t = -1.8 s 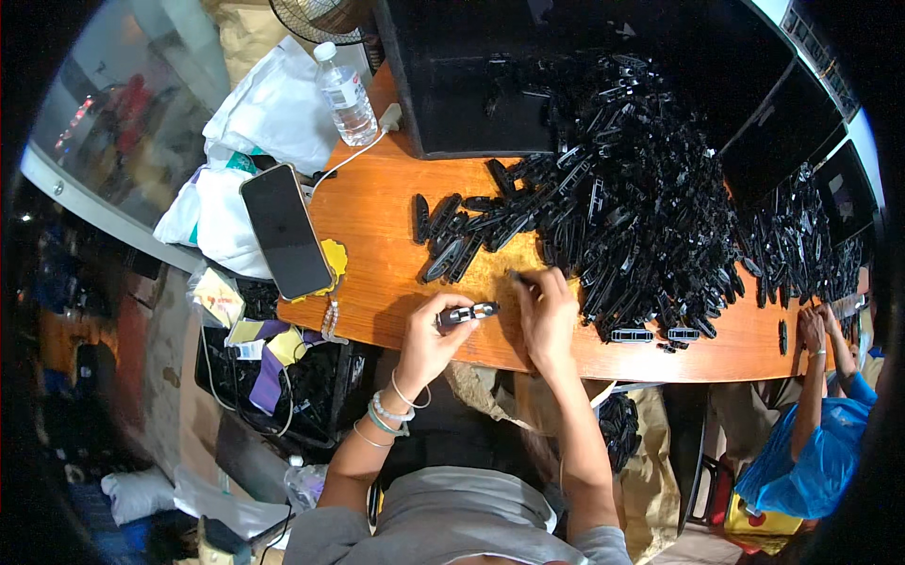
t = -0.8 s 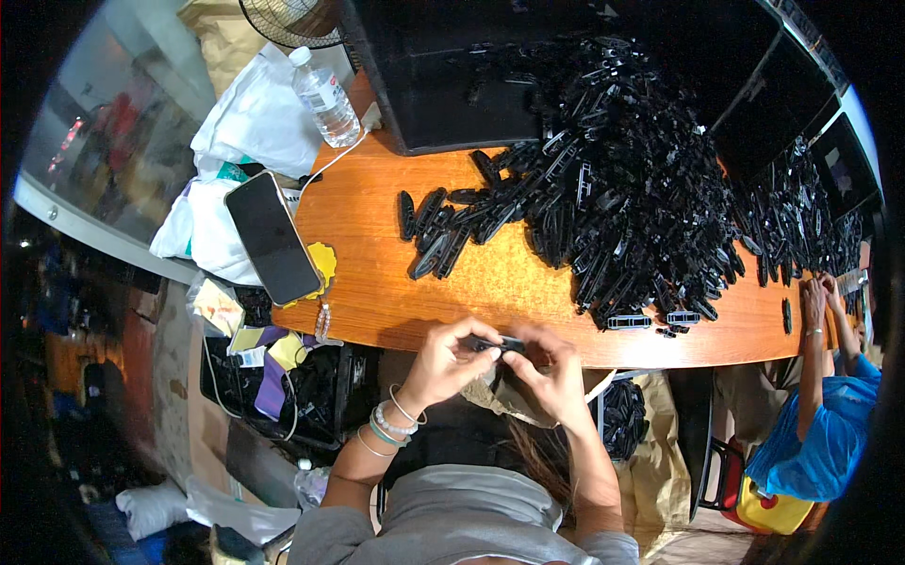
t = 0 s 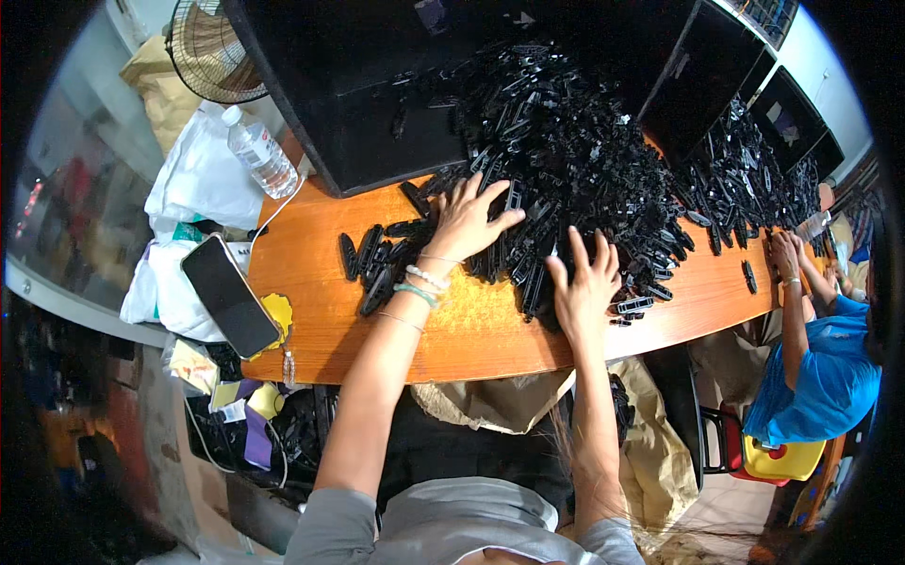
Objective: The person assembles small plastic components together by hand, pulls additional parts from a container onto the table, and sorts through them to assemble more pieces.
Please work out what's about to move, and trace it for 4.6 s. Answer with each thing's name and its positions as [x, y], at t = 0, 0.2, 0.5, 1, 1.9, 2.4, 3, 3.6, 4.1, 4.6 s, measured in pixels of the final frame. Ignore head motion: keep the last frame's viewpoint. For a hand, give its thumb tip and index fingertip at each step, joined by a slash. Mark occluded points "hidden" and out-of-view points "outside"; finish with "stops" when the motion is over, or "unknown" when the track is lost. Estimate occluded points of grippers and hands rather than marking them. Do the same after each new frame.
pile of black plastic parts: [559, 181] [562, 186] [557, 197] [572, 199] [556, 198] stops
black plastic clip: hidden hidden hidden hidden [461, 318] [456, 356] hidden hidden hidden hidden
black plastic clip: hidden hidden hidden hidden hidden hidden hidden [427, 283] [436, 313] [450, 335]
left hand: [520, 214]/[501, 182] [506, 228]/[493, 194] [476, 254]/[470, 222] [495, 226]/[480, 214] [467, 326]/[461, 304] [467, 362]/[468, 343] [463, 324]/[469, 293] [428, 295]/[424, 278] [439, 320]/[436, 299] [457, 344]/[455, 320]
right hand: [552, 258]/[573, 229] [541, 257]/[563, 230] [520, 280]/[536, 253] [555, 285]/[563, 263] [536, 289]/[525, 273] [490, 359]/[488, 344] [520, 340]/[515, 328] [500, 246]/[503, 241] [494, 247]/[485, 230] [490, 327]/[488, 315]

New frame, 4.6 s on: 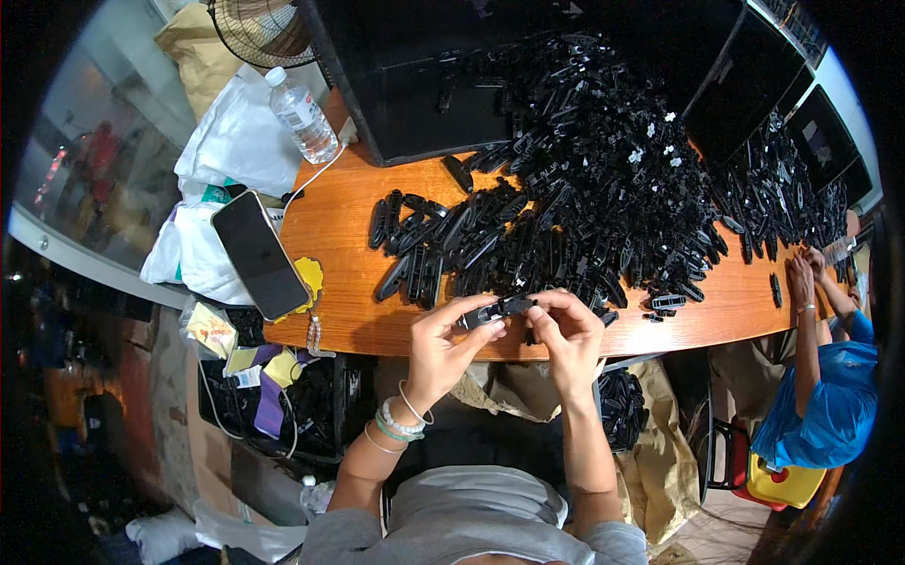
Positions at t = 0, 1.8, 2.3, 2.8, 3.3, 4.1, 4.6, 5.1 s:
black plastic clip: hidden hidden [447, 297] [464, 332] [471, 340] [488, 363] hidden hidden
left hand: [494, 323]/[494, 298] [473, 306]/[454, 293] [449, 315]/[436, 272] [474, 345]/[475, 326] [483, 355]/[481, 326] [489, 370]/[491, 355] [472, 263]/[457, 249] [457, 284]/[444, 272]
right hand: [529, 309]/[528, 296] [500, 308]/[502, 296] [500, 301]/[500, 293] [496, 335]/[496, 324] [499, 345]/[496, 334] [504, 373]/[508, 350] [530, 351]/[529, 341] [506, 288]/[510, 278]

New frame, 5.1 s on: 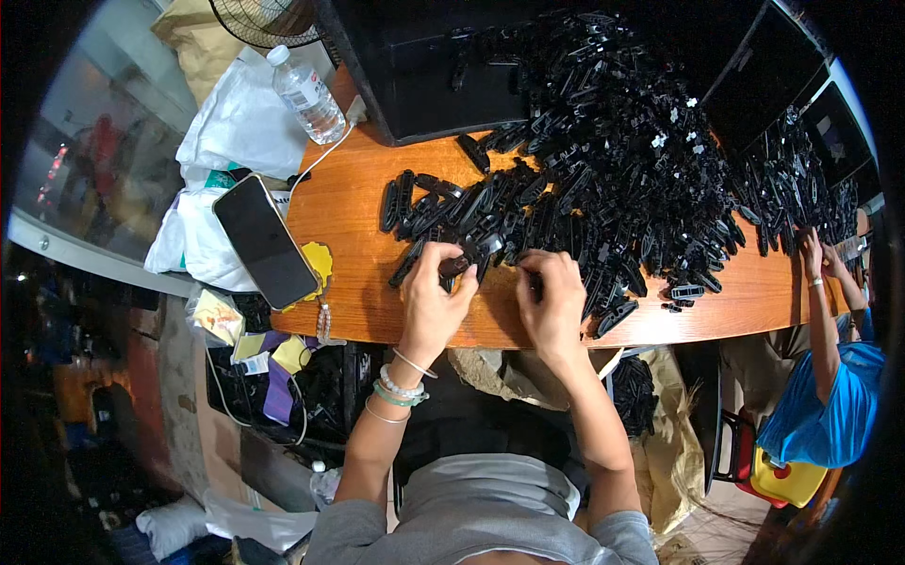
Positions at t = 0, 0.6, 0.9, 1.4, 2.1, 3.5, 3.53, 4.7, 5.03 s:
black plastic clip: [470, 257] [488, 309] [509, 335] hidden hidden hidden hidden hidden hidden
black plastic clip: hidden hidden hidden hidden hidden [478, 238] [475, 240] [501, 323] hidden
left hand: [474, 269]/[460, 257] [495, 320]/[496, 297] [504, 338]/[507, 330] [484, 266]/[466, 259] [483, 305]/[473, 286] [480, 240]/[466, 228] [478, 240]/[464, 229] [498, 323]/[505, 314] [475, 221]/[463, 205]
right hand: [524, 274]/[529, 263] [518, 316]/[521, 304] [524, 343]/[526, 326] [536, 271]/[532, 258] [518, 288]/[520, 280] [518, 245]/[512, 238] [518, 246]/[513, 239] [519, 333]/[517, 315] [525, 321]/[518, 310]

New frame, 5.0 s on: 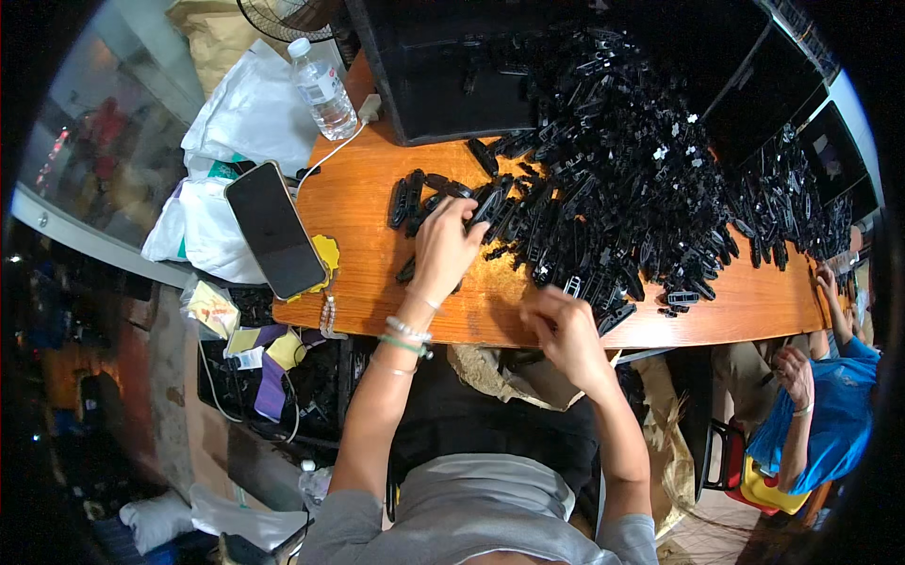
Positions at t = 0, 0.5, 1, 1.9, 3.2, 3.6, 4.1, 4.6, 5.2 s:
black plastic clip: [484, 208] [473, 199] [494, 284] [530, 362] hidden hidden hidden hidden hidden
black plastic clip: hidden hidden hidden hidden [486, 271] [493, 286] [495, 296] [538, 383] hidden
left hand: [483, 222]/[472, 206] [472, 205]/[471, 213] [495, 296]/[499, 270] [505, 275]/[500, 271] [493, 280]/[488, 261] [496, 293]/[496, 274] [505, 302]/[504, 284] [519, 317]/[518, 316] [522, 258]/[512, 220]
right hand: [528, 320]/[523, 309] [522, 246]/[516, 235] [530, 291]/[532, 274] [547, 367]/[545, 351] [527, 258]/[520, 253] [525, 281]/[527, 279] [530, 299]/[532, 292] [550, 387]/[550, 373] [539, 246]/[526, 232]

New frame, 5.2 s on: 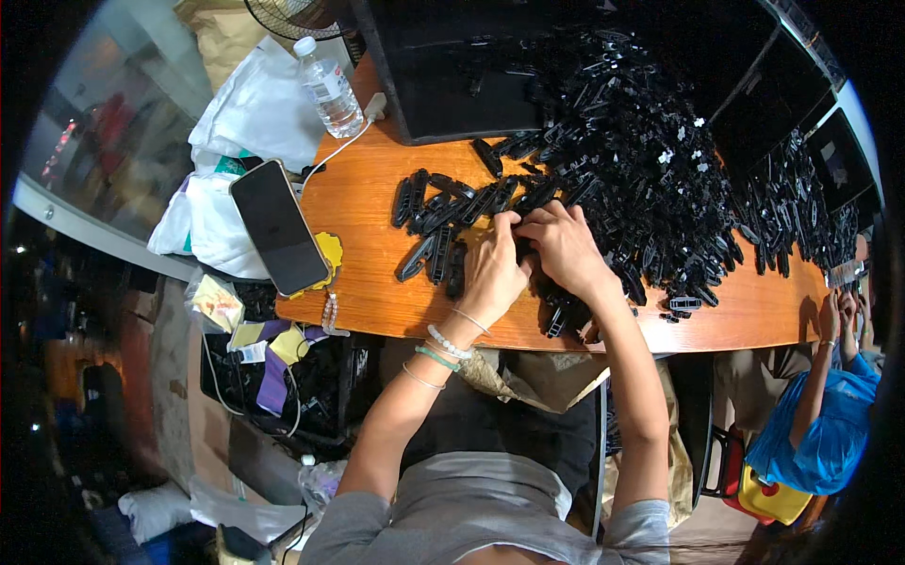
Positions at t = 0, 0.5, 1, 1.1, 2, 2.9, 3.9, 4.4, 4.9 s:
black plastic clip: [520, 246] [510, 249] [500, 264] [509, 276] [513, 309] hidden hidden hidden hidden
black plastic clip: [455, 268] [455, 268] [455, 268] [455, 268] [455, 268] [457, 264] [481, 316] [525, 368] hidden
left hand: [522, 259]/[513, 220] [504, 258]/[499, 237] [496, 275]/[491, 254] [501, 286]/[499, 265] [518, 322]/[514, 298] [465, 282]/[445, 269] [491, 327]/[492, 305] [479, 299]/[475, 299] [445, 272]/[453, 246]
right hand: [539, 246]/[527, 233] [523, 253]/[521, 239] [551, 271]/[549, 257] [552, 282]/[551, 270] [546, 321]/[544, 309] [538, 265]/[536, 258] [512, 325]/[512, 312] [544, 377]/[543, 359] [485, 228]/[484, 215]

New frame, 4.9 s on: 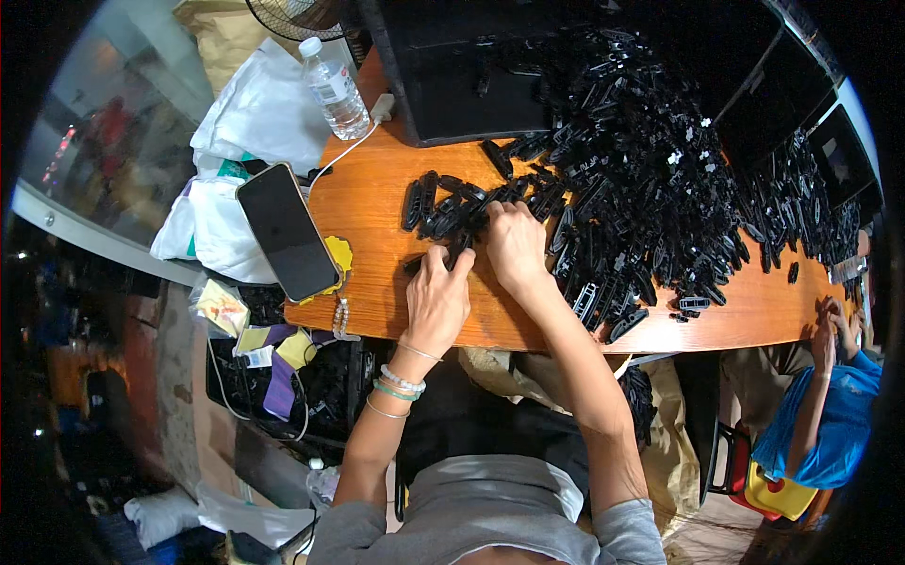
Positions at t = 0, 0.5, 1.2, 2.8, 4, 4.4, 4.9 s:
black plastic clip: [455, 251] [485, 278] [506, 324] hidden hidden hidden hidden
black plastic clip: [413, 264] [413, 264] [413, 264] [422, 271] [505, 310] [498, 323] [510, 337]
left hand: [457, 275]/[465, 249] [456, 278]/[460, 267] [504, 339]/[504, 306] [424, 270]/[422, 261] [491, 315]/[486, 279] [504, 335]/[502, 312] [513, 347]/[513, 328]
right hand: [496, 230]/[495, 218] [524, 275]/[516, 264] [528, 320]/[528, 311] [465, 239]/[466, 235] [524, 313]/[521, 298] [529, 335]/[524, 319] [534, 347]/[538, 332]

